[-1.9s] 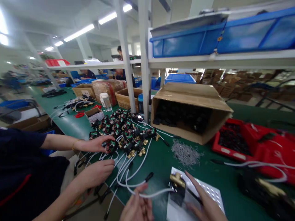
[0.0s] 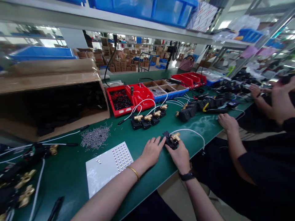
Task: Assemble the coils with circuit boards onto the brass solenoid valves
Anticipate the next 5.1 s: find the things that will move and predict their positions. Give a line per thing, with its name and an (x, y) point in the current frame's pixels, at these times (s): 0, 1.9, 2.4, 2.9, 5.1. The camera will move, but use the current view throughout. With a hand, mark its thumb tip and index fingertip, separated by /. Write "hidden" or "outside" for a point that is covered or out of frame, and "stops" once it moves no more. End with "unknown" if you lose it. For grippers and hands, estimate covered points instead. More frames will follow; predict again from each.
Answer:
black valve assembly with brass fitting and white cable: (172, 140) (164, 110) stops
left hand: (157, 149)/(166, 139) (159, 129)/(163, 121) (155, 121)/(161, 116) (156, 122)/(161, 115) outside
right hand: (168, 144)/(175, 140) (182, 94)/(182, 95) unknown

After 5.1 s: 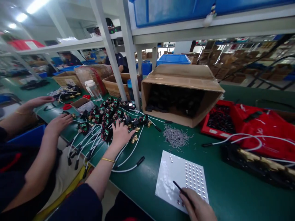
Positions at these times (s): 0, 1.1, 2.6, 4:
black valve assembly with brass fitting and white cable: (128, 135) (142, 147) (181, 175) (174, 169)
black tweezers: (181, 190) (226, 207) (210, 171) (204, 185)
left hand: (134, 131)/(129, 129) (145, 157)/(142, 138) (188, 178)/(190, 164) (178, 186)/(171, 157)
right hand: (181, 199)/(178, 192) (211, 196)/(211, 195) (198, 164)/(199, 168) (194, 178)/(195, 180)

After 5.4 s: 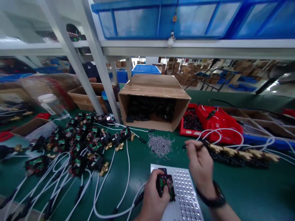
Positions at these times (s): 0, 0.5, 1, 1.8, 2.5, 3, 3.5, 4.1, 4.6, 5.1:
black valve assembly with brass fitting and white cable: (165, 185) (161, 179) (158, 174) (185, 202) (191, 211) (177, 195) (180, 194) (177, 184) (178, 195) (178, 195)
black tweezers: (194, 145) (147, 117) (157, 132) (195, 186) (192, 190) (183, 191) (184, 190) (179, 167) (176, 154) (183, 163)
black plastic cover: hidden hidden (146, 122) (197, 201) (197, 210) (178, 195) (181, 193) (180, 192) (179, 202) (179, 202)
right hand: (180, 148)/(175, 146) (148, 122)/(148, 118) (149, 128)/(151, 121) (191, 191)/(186, 180) (190, 201)/(182, 183) (174, 198)/(170, 185) (171, 196)/(170, 187) (181, 192)/(169, 182) (173, 162)/(173, 160) (179, 168)/(176, 169)

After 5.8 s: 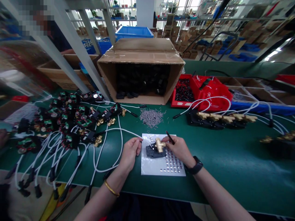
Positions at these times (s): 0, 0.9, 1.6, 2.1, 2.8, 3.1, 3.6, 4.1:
black tweezers: (170, 138) (163, 126) (158, 121) (157, 121) (182, 151) (180, 166) (168, 164) (160, 172)
left hand: (141, 139)/(142, 140) (151, 146)/(152, 146) (149, 147)/(154, 148) (145, 146)/(151, 138) (148, 131)/(150, 132) (145, 137)/(146, 134) (137, 170)/(135, 170) (140, 167)/(142, 167)
right hand: (166, 142)/(163, 142) (158, 130)/(158, 130) (157, 127)/(158, 126) (156, 125)/(157, 126) (171, 153)/(171, 151) (169, 162)/(168, 161) (162, 161)/(160, 162) (160, 167)/(155, 168)

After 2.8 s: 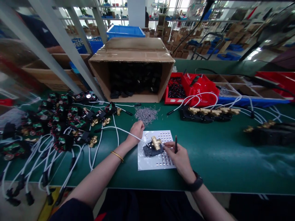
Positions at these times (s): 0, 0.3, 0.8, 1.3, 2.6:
black valve assembly with brass fitting and white cable: (153, 147) (153, 147) (153, 147) (153, 147) (142, 147)
black tweezers: (176, 145) (174, 159) (163, 158) (156, 166) hidden
black plastic cover: (155, 152) (155, 152) (155, 152) (155, 152) (143, 152)
left hand: (143, 129)/(145, 129) (140, 134)/(141, 131) (133, 166)/(132, 166) (136, 163)/(138, 163) (138, 156)/(135, 159)
right hand: (166, 147)/(166, 146) (164, 156)/(163, 156) (158, 156)/(156, 157) (156, 162)/(151, 163) (155, 161)/(149, 158)

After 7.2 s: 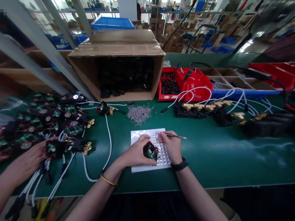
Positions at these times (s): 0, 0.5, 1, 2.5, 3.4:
black valve assembly with green circuit board: (150, 152) (151, 150) (151, 151) (141, 146) (140, 146)
black tweezers: (172, 136) (171, 134) (170, 135) (161, 146) (162, 149)
left hand: (157, 164)/(154, 146) (156, 164)/(152, 132) (157, 164)/(153, 133) (147, 158)/(138, 138) (147, 157)/(138, 138)
right hand: (161, 131)/(163, 133) (160, 131)/(160, 133) (161, 131)/(161, 133) (154, 145)/(155, 145) (152, 147)/(152, 146)

